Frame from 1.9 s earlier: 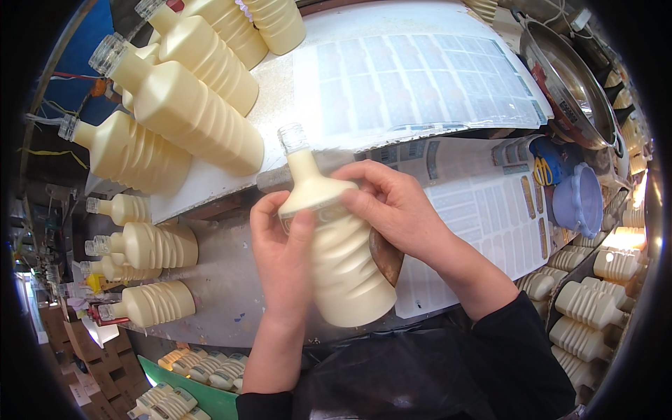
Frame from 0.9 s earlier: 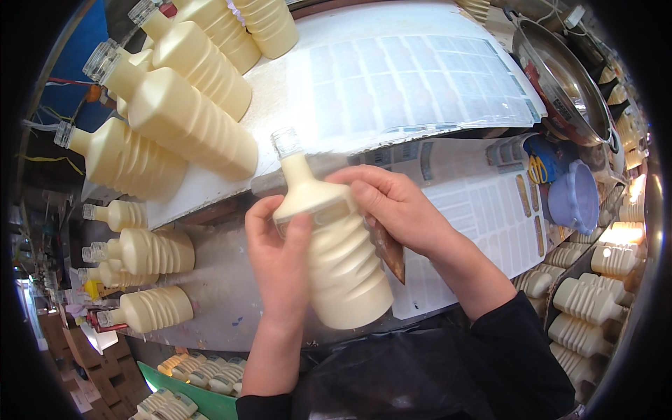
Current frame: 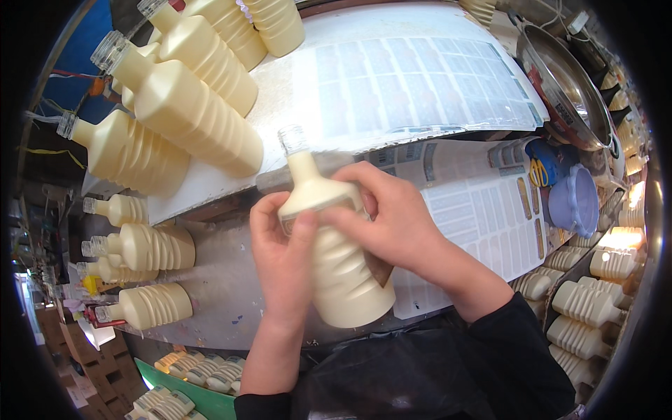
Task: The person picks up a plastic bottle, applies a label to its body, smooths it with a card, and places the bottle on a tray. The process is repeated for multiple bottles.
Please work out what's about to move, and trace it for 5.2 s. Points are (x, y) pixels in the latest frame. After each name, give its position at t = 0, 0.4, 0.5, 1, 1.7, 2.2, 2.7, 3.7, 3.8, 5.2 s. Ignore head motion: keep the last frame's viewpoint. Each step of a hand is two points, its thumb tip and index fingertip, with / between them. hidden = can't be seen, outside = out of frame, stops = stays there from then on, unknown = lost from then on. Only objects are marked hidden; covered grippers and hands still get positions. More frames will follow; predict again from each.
brown smoothing card: (380, 260) (385, 255) (385, 255) (385, 256) (387, 254) (393, 246) (387, 256) (362, 177) (364, 174) (385, 250)
left hand: (310, 211)/(289, 195) (311, 211)/(290, 192) (311, 212)/(290, 193) (310, 212)/(290, 193) (311, 210)/(291, 193) (310, 210)/(291, 193) (310, 212)/(290, 193) (295, 208)/(295, 193) (294, 208)/(295, 193) (282, 205)/(294, 193)
right hand: (330, 213)/(342, 184) (341, 202)/(337, 184) (341, 202)/(336, 184) (341, 202)/(336, 185) (341, 201)/(337, 184) (350, 188)/(337, 183) (345, 197)/(335, 185) (366, 165)/(369, 133) (367, 165)/(370, 133) (344, 199)/(347, 186)

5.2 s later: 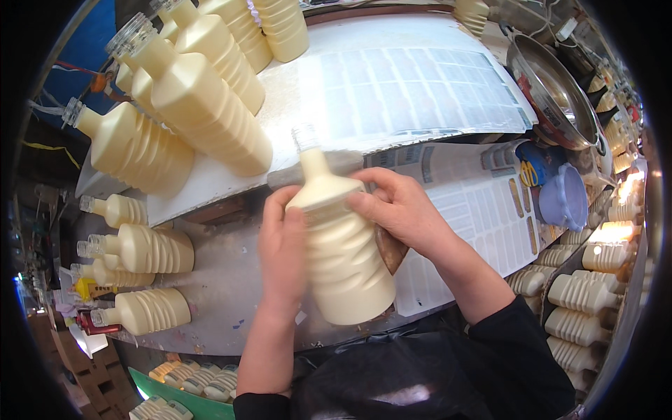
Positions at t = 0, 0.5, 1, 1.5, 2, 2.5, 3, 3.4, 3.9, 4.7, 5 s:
brown smoothing card: (391, 247) (393, 247) (395, 247) (390, 246) (379, 240) (385, 242) (392, 241) (408, 232) (402, 240) (392, 245) (390, 227)
left hand: (293, 203)/(301, 193) (297, 198)/(307, 195) (303, 204)/(308, 196) (298, 204)/(307, 196) (309, 205)/(311, 195) (300, 214)/(298, 197) (312, 238)/(307, 216) (342, 249)/(303, 210) (325, 247)/(286, 201) (292, 207)/(308, 194) (299, 212)/(299, 195)
right hand: (352, 197)/(351, 187) (353, 200)/(354, 187) (354, 200)/(356, 188) (354, 201)/(363, 185) (340, 192)/(362, 183) (341, 195)/(361, 182) (356, 192)/(363, 182) (382, 176)/(375, 176) (378, 194)/(358, 180) (353, 194)/(346, 190) (372, 180)/(362, 170)

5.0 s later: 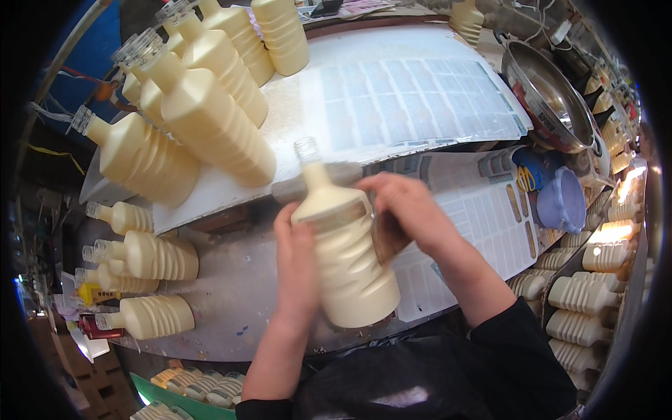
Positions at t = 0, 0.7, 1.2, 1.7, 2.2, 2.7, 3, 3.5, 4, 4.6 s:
brown smoothing card: (388, 235) (370, 167) (331, 180) (309, 187) (344, 180) (364, 172) (346, 173) (369, 162) (318, 180) (313, 180)
left hand: (301, 221)/(301, 205) (355, 271)/(302, 227) (370, 268)/(302, 224) (375, 267)/(303, 228) (360, 257)/(294, 222) (296, 218)/(302, 207) (307, 213)/(306, 207) (289, 217)/(307, 209) (361, 250)/(308, 206) (366, 247)/(304, 209)
right hand: (371, 190)/(361, 180) (371, 168)/(380, 138) (338, 178)/(343, 147) (319, 182)/(319, 157) (347, 172)/(349, 147) (371, 169)/(378, 145) (363, 162)/(368, 137) (375, 160)/(381, 133) (324, 178)/(329, 147) (312, 178)/(314, 152)

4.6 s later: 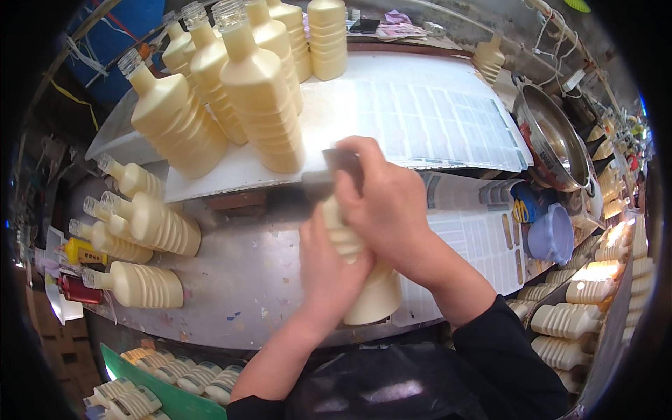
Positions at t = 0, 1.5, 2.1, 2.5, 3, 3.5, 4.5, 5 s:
cream ribbed bottle with gold label: (360, 249) (353, 242) (356, 248) (350, 244) (345, 255) (351, 247) (344, 240) (348, 240)
brown smoothing card: (344, 173) (380, 172) (378, 173) (377, 174) (363, 171) (350, 168) (407, 263) (449, 321)
left hand: (376, 246)/(322, 203) (360, 253)/(303, 203) (359, 250)/(307, 205) (348, 257)/(311, 204) (350, 251)/(303, 207) (356, 254)/(310, 204) (351, 280)/(305, 237) (351, 277)/(307, 235)
right hand: (344, 171)/(350, 148) (387, 169)/(391, 147) (317, 192)/(318, 165) (384, 173)/(391, 152) (310, 178)/(317, 157) (354, 179)/(366, 160) (406, 235)/(400, 216) (451, 292)/(447, 277)

